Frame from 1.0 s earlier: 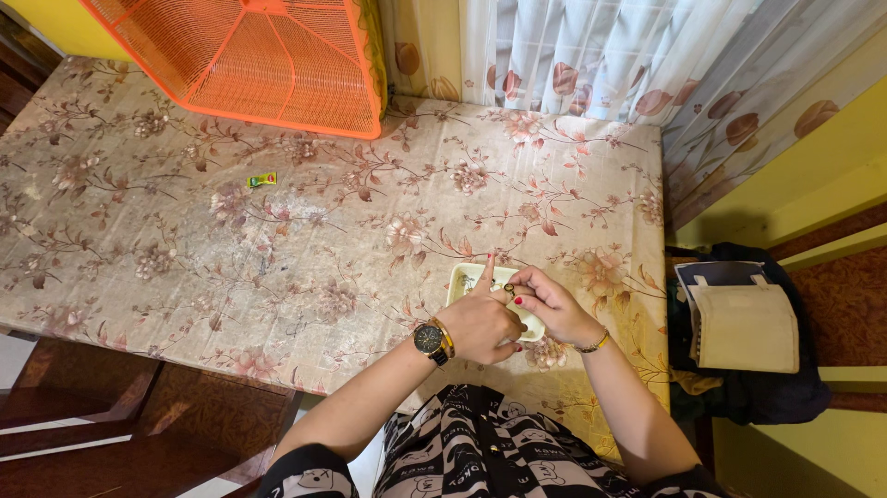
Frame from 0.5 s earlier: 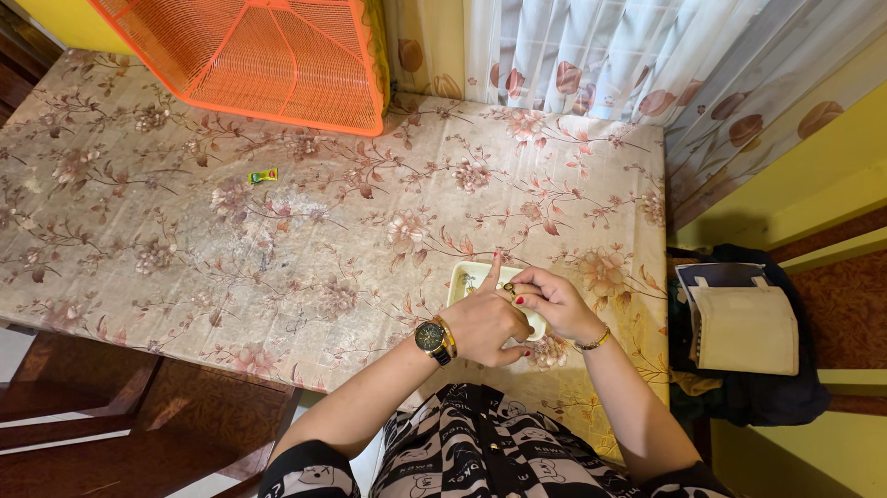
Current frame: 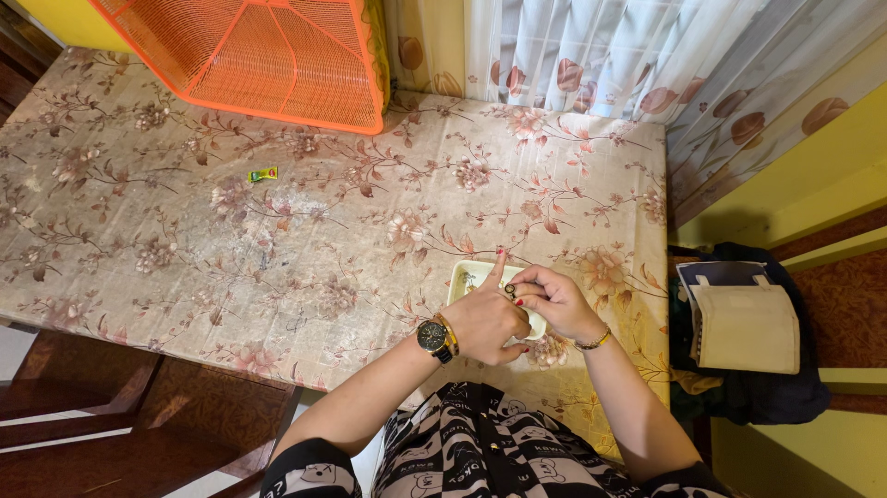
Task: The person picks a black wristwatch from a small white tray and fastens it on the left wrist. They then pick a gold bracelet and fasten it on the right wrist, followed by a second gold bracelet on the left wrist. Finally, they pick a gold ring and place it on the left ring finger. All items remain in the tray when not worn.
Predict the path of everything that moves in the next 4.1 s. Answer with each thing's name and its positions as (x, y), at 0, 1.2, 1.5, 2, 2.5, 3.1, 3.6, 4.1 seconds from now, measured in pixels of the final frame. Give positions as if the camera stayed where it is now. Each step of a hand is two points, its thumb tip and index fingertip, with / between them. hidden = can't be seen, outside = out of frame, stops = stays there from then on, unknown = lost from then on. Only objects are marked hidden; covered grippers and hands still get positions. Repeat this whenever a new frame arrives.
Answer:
left hand: (521, 352)/(506, 344) (504, 310)/(501, 303) (505, 321)/(505, 318) (479, 328)/(479, 295) (486, 347)/(477, 309) (482, 335)/(478, 317) (462, 276)/(471, 268) (482, 278)/(492, 269)
right hand: (524, 301)/(517, 286) (640, 419)/(608, 369) (638, 348)/(620, 328) (527, 287)/(524, 279) (496, 298)/(492, 285) (500, 296)/(500, 295) (492, 279)/(495, 274) (496, 285)/(499, 278)

